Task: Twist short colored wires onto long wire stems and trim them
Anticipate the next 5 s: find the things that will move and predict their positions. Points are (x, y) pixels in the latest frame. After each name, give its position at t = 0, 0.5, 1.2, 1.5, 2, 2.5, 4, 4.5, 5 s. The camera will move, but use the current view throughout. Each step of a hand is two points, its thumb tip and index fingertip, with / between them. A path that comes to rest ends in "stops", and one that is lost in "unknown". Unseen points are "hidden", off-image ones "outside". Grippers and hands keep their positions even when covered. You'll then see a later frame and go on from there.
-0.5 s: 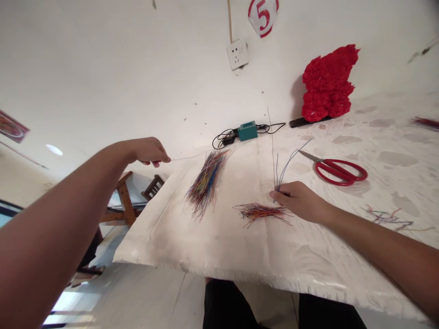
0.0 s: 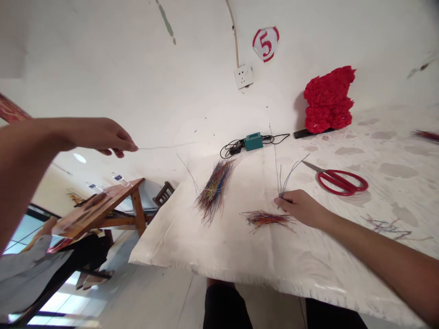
bunch of long blue wire stems: (282, 183) (286, 181) (294, 177) (287, 182) (283, 184) (294, 185) (288, 182) stops
long thin gray wire: (163, 146) (210, 144) (278, 161) (290, 168) (292, 173) (312, 158) (318, 152) (315, 153) (310, 160)
long thin gray wire: (190, 174) (190, 174) (190, 174) (190, 174) (190, 174) (190, 174) (164, 213) (191, 189) (182, 228)
left hand: (138, 141)/(134, 150) (205, 151)/(203, 156) (275, 193)/(277, 198) (275, 200)/(278, 206) (273, 205)/(276, 209) (267, 211)/(270, 208) (162, 224)/(168, 227) (195, 186)/(197, 188) (185, 226)/(182, 238)
right hand: (274, 199)/(289, 211) (277, 193)/(289, 207) (279, 186)/(290, 202) (274, 193)/(286, 209) (273, 197)/(286, 211) (274, 196)/(286, 213) (273, 198)/(291, 215) stops

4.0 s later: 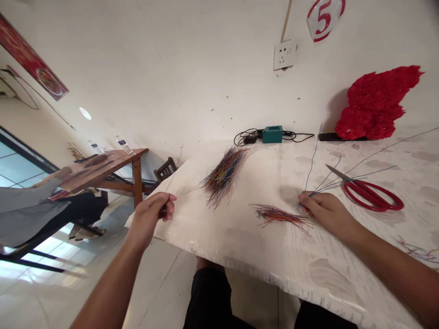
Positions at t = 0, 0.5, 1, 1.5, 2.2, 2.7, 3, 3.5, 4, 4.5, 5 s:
bunch of long blue wire stems: (319, 181) (317, 183) (315, 183) (314, 184) (318, 182) (318, 183) (318, 183) (316, 183) (317, 183) (310, 169) (307, 176)
long thin gray wire: (374, 154) (366, 155) (356, 162) (356, 163) (372, 152) (379, 149) (381, 149) (377, 148) (376, 146) (366, 145) (364, 147)
long thin gray wire: (171, 185) (200, 168) (185, 205) (166, 204) (215, 163) (226, 170) (220, 154) (222, 137) (234, 153) hidden hidden
left hand: (169, 195)/(174, 200) (206, 165)/(206, 168) (189, 203)/(184, 214) (158, 195)/(161, 197) (214, 163)/(216, 162) (225, 170)/(220, 179) (217, 155)/(215, 164) (218, 135)/(214, 148) (232, 153)/(231, 160) (293, 196)/(295, 196) (288, 196)/(289, 202)
right hand: (296, 195)/(312, 216) (296, 197)/(317, 217) (294, 196)/(315, 216) (294, 198)/(316, 216) (298, 196)/(317, 216) (298, 196)/(314, 215) (297, 196)/(316, 215) (297, 196)/(317, 215) (297, 197)/(315, 215) (290, 179)/(299, 199) (290, 185)/(300, 204)

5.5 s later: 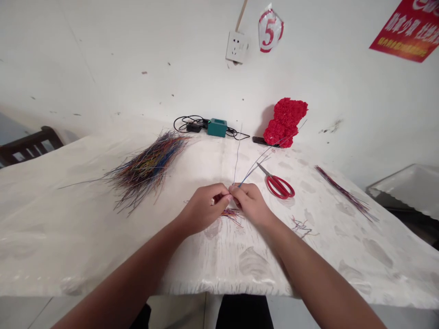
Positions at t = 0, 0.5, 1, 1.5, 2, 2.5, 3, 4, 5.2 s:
bunch of long blue wire stems: (244, 174) (251, 167) (258, 168) (251, 170) (248, 172) (248, 174) (248, 172) (250, 170) (246, 171)
long thin gray wire: (274, 147) (289, 161) (306, 177) (298, 171) (297, 171) (288, 173) (310, 171) (300, 148) hidden
right hand: (230, 186)/(239, 204) (230, 184)/(240, 206) (236, 177)/(245, 198) (232, 184)/(243, 205) (228, 188)/(238, 208) (231, 189)/(243, 209) (228, 186)/(237, 204) (230, 184)/(242, 205) (228, 186)/(233, 211)

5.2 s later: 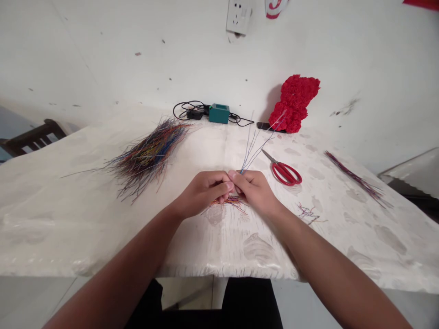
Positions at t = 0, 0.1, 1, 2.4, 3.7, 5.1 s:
bunch of long blue wire stems: (250, 155) (250, 155) (260, 155) (259, 152) (257, 155) (242, 161)
long thin gray wire: hidden hidden (319, 95) (316, 75) (321, 86) (271, 114)
left hand: (232, 185)/(226, 197) (231, 185)/(226, 197) (228, 178)/(236, 180) (230, 183)/(241, 176) (232, 184)/(238, 183) (223, 171)/(216, 189)
right hand: (231, 171)/(236, 198) (231, 171)/(242, 196) (237, 166)/(244, 187) (238, 166)/(251, 185) (236, 168)/(245, 187) (223, 181)/(238, 198)

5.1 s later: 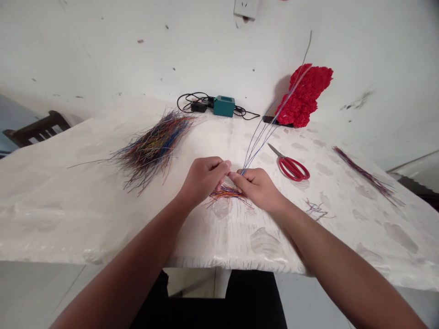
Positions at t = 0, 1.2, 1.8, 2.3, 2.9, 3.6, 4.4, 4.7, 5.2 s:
bunch of long blue wire stems: (251, 154) (237, 157) (227, 162) (257, 148) (266, 155) (268, 156) (266, 152) stops
long thin gray wire: (285, 102) (245, 122) (222, 131) (273, 122) (316, 113) (330, 106) (293, 121) hidden hidden
left hand: (230, 164)/(223, 182) (239, 172)/(230, 184) (232, 162)/(224, 174) (227, 156)/(233, 159) (243, 183)/(241, 185) (239, 179)/(237, 186) (243, 180)/(243, 187) (248, 186)/(248, 189) (249, 188)/(245, 189)
right hand: (230, 174)/(246, 192) (222, 198)/(240, 212) (223, 214)/(248, 224) (233, 170)/(245, 194) (242, 168)/(251, 190) (242, 166)/(253, 189) (245, 165)/(255, 188) (248, 166)/(260, 189) (248, 168)/(260, 192)

